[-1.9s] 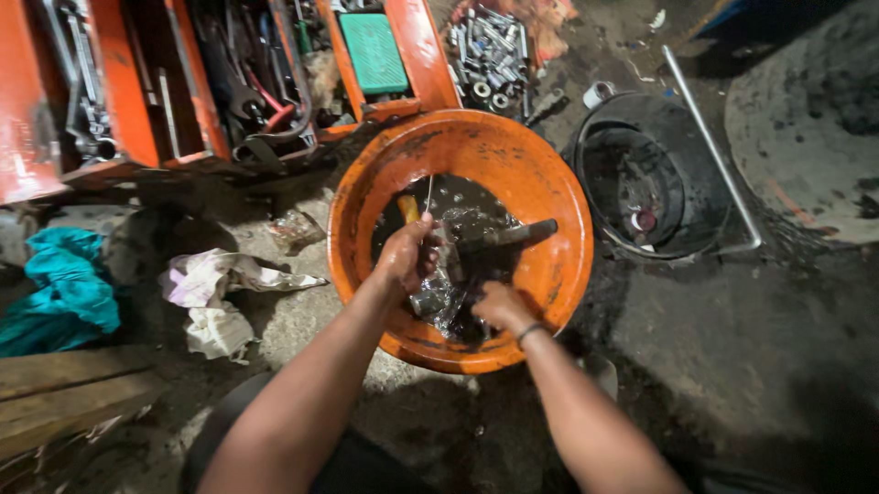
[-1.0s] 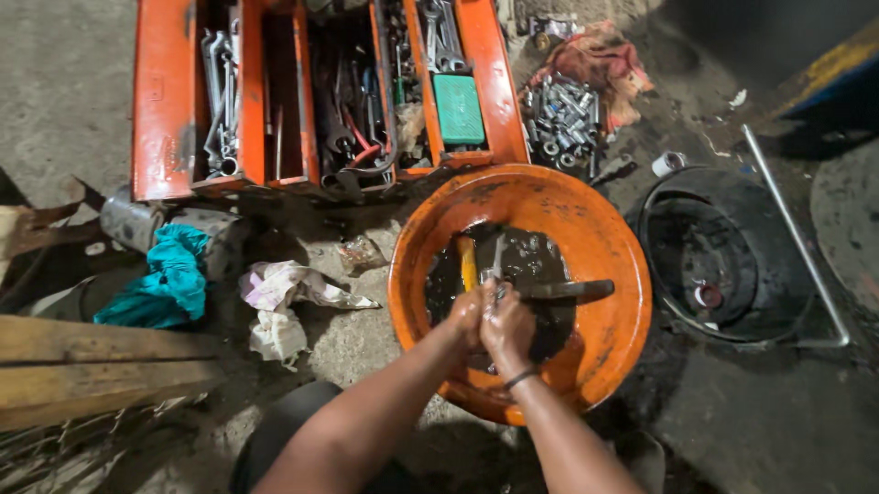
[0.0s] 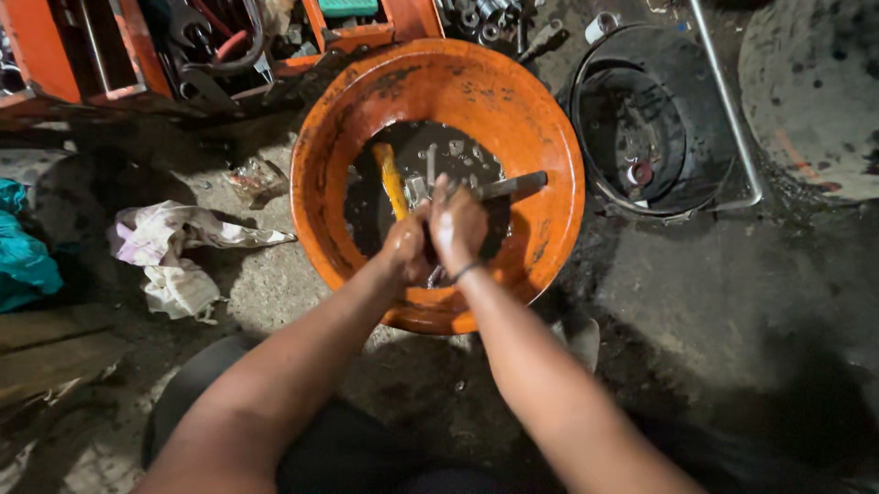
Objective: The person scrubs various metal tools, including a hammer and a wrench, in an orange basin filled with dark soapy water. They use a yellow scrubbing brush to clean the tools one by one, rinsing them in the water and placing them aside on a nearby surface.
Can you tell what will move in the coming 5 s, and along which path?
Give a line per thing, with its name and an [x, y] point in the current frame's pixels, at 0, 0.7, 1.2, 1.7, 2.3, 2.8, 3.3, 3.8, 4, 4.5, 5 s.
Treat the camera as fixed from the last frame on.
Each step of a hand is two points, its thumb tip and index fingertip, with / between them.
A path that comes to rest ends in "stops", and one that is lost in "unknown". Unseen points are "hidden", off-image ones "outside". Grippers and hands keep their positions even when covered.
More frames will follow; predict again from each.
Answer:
small knife with curved blade: [430, 181] [432, 181] [430, 176] [447, 204] [426, 182] [430, 178] [421, 168] [410, 151] [412, 163] stops
steel wool scrubber: [448, 192] [500, 213] [464, 195] [479, 161] [499, 205] [470, 190] [435, 173] [424, 158] [428, 168] [428, 164] [507, 202]
left hand: [428, 204]/[451, 215] [430, 202]/[437, 202] [431, 209]/[433, 206] [452, 222]/[450, 221] [422, 188]/[438, 196] [427, 189]/[439, 193] [412, 186]/[426, 187] [410, 177]/[425, 177] [405, 187]/[420, 191] [412, 176]/[425, 181] [398, 151]/[429, 147]
right hand: [440, 179]/[451, 196] [488, 245]/[492, 226] [457, 209]/[458, 188] [467, 173]/[476, 151] [489, 238]/[491, 211] [472, 255]/[474, 242] [431, 178]/[443, 165] [419, 175]/[420, 165] [416, 184]/[425, 182] [421, 178]/[433, 180] [495, 225]/[499, 212]

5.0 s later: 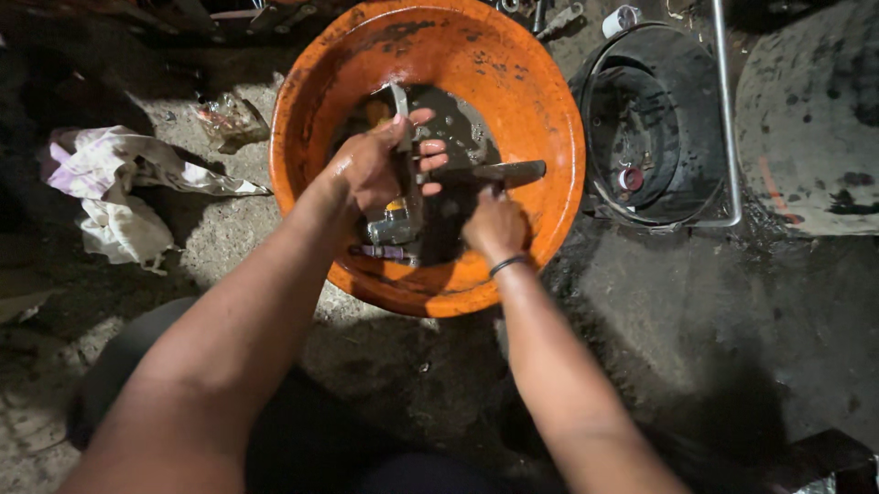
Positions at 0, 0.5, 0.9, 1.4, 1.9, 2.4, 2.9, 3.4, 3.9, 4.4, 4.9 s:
small knife with curved blade: [405, 137] [399, 128] [393, 148] [396, 156] [460, 171] [483, 161] [514, 157] [508, 180] [506, 165] [477, 150] [495, 145]
steel wool scrubber: [492, 191] [453, 176] [417, 161] [449, 197] [458, 208] [468, 218] stops
left hand: [397, 117]/[430, 119] [416, 143]/[420, 139] [407, 152]/[417, 166] [399, 140]/[415, 151] [398, 125]/[415, 151] [422, 207]/[424, 156] [424, 229]/[416, 159] [409, 224]/[409, 154] [432, 245]/[404, 175] [424, 239]/[401, 190] [426, 237]/[392, 189]
right hand: [479, 213]/[484, 200] [448, 243]/[445, 225] [403, 177]/[416, 164] [438, 197]/[453, 185] [468, 186]/[472, 206] [490, 174]/[501, 180] [524, 179]/[535, 180] [511, 192]/[521, 192] [522, 185]/[521, 184] [493, 172]/[489, 173] [507, 160]/[505, 159]

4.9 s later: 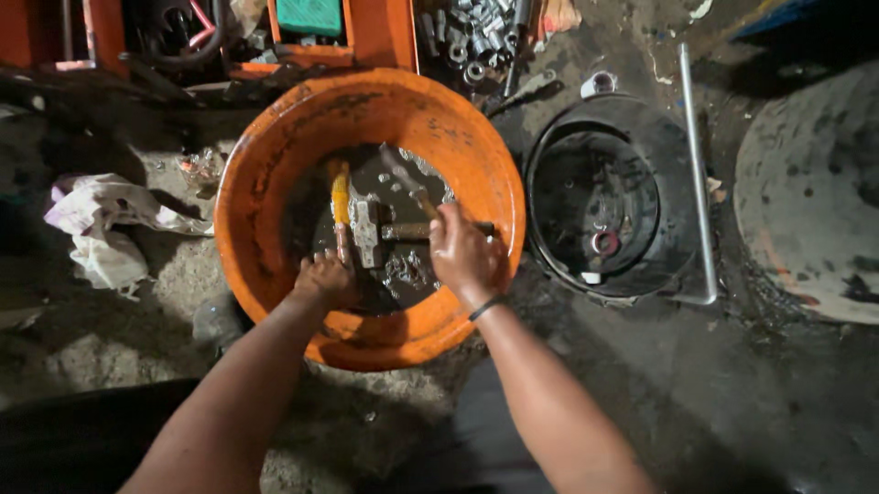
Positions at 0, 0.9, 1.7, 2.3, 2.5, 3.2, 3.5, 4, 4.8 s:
small knife with curved blade: [424, 202] outside hidden hidden hidden hidden hidden hidden hidden
steel wool scrubber: [405, 273] [405, 273] [399, 269] [403, 246] [404, 237] [485, 189] [428, 212] [427, 224] [397, 257]
wooden-handled hammer: [401, 232] [401, 232] [401, 232] [415, 223] [402, 229] [397, 208] [315, 185] [341, 184] [381, 197]
left hand: [365, 283]/[337, 232] [352, 282]/[332, 225] [346, 268]/[333, 220] [395, 231]/[406, 209] [397, 239]/[402, 219] [393, 225]/[390, 203] [353, 193]/[345, 175] [358, 189]/[347, 154] [342, 223]/[357, 221]
right hand: [434, 218]/[437, 215] outside [416, 270]/[404, 249] [408, 274]/[410, 263] [413, 248]/[408, 227] [476, 181]/[477, 174] [440, 220]/[434, 195] [420, 243]/[418, 229] [400, 261]/[397, 247]

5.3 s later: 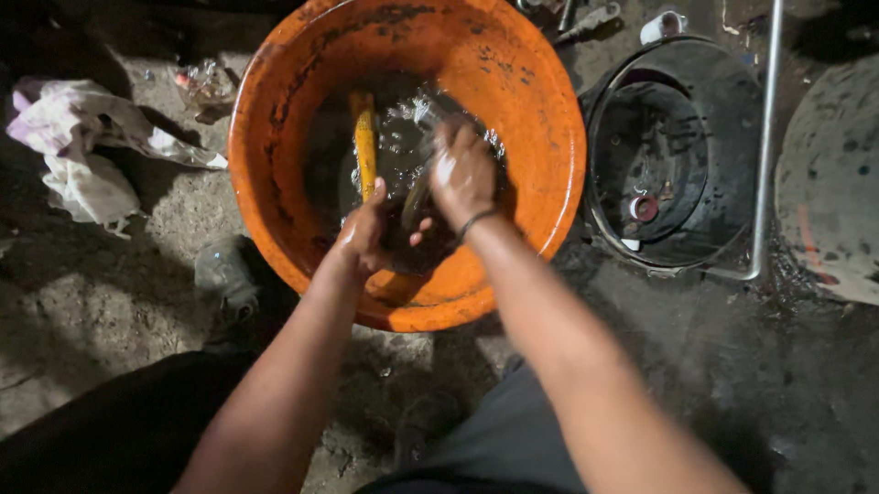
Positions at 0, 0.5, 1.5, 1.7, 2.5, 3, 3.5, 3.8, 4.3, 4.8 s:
steel wool scrubber: [446, 130] [429, 146] [439, 143] [388, 210] [401, 201] [444, 207] [476, 179] [451, 188] [431, 151] [429, 176]
wooden-handled hammer: [419, 185] [422, 180] [423, 178] [432, 162] [438, 157] [443, 159] [415, 151] [410, 153] [428, 138] [433, 140]
left hand: [378, 175]/[422, 191] [366, 170]/[417, 184] [340, 152]/[403, 177] [342, 151]/[409, 179] [347, 144]/[420, 175] [428, 187]/[422, 209] [421, 182]/[423, 204] [393, 172]/[419, 210] [403, 182]/[424, 215] [402, 174]/[429, 198]
right hand: [438, 135]/[450, 132] [429, 146]/[441, 142] [450, 146]/[453, 142] [410, 197]/[409, 196] [415, 209]/[417, 183] [460, 213]/[454, 192] [476, 207]/[472, 183] [446, 184]/[446, 167] [420, 153]/[445, 160] [425, 169]/[437, 182]

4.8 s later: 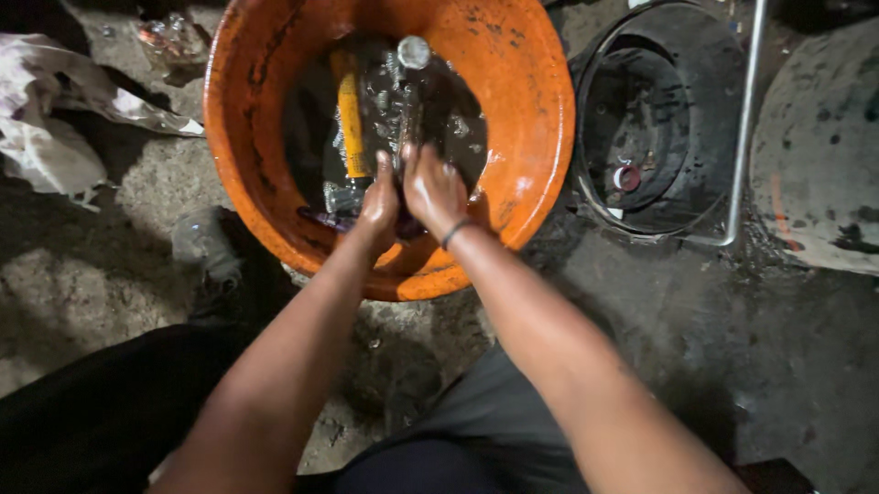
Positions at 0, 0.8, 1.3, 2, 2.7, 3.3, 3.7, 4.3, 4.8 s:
steel wool scrubber: [411, 154] [451, 181] [423, 183] [456, 123] [467, 149] [437, 176] [480, 137] hidden hidden
wooden-handled hammer: [411, 117] [389, 122] [384, 142] [408, 147] [388, 135] [385, 139] [402, 181] [447, 169] [412, 182]
left hand: [382, 153]/[411, 177] [408, 126]/[401, 109] [406, 152]/[401, 140] [424, 163]/[420, 161] [401, 165]/[400, 145] [405, 136]/[402, 141] [431, 189]/[429, 194] [452, 189]/[450, 184] [486, 183]/[454, 153]
right hand: [407, 147]/[419, 160] [449, 197]/[453, 187] [410, 200]/[408, 188] [453, 121]/[472, 108] [454, 173]/[454, 161] [442, 167]/[443, 160] [479, 106]/[473, 108] [520, 106]/[511, 111] [522, 83]/[530, 90]

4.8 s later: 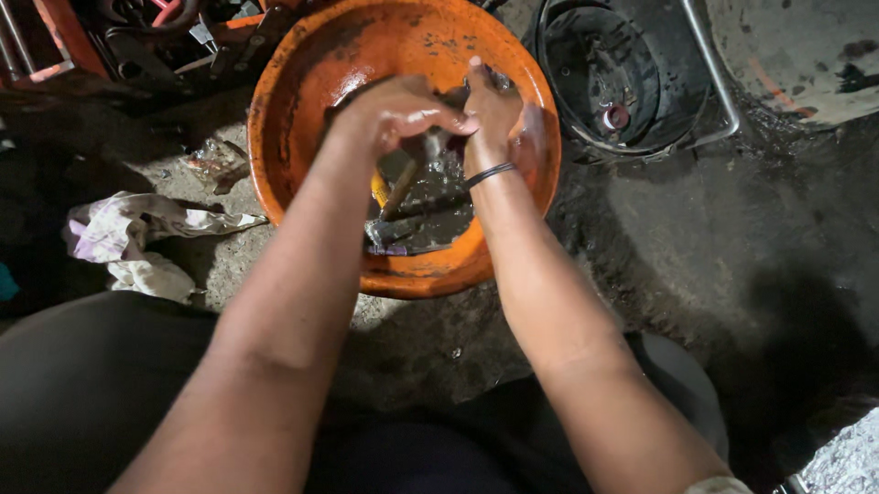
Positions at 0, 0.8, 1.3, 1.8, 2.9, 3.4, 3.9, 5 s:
steel wool scrubber: hidden [460, 183] [459, 166] [384, 115] [389, 116] [390, 122] [393, 144] [447, 208]
wooden-handled hammer: [419, 158] [407, 106] [384, 146] [389, 139] [382, 152] [381, 157] [383, 149] [380, 115]
left hand: [472, 129]/[444, 127] [414, 90]/[407, 55] [337, 101]/[362, 111] [367, 99]/[382, 96] [370, 117]/[384, 118] [369, 112]/[386, 118] [379, 111]/[382, 103] [355, 86]/[362, 92]
right hand: [478, 60]/[489, 65] [466, 174]/[467, 173] [451, 174]/[459, 168] [379, 121]/[392, 99] [392, 117]/[399, 95] [398, 122]/[391, 106] [383, 166]/[375, 151] [435, 199]/[431, 186]

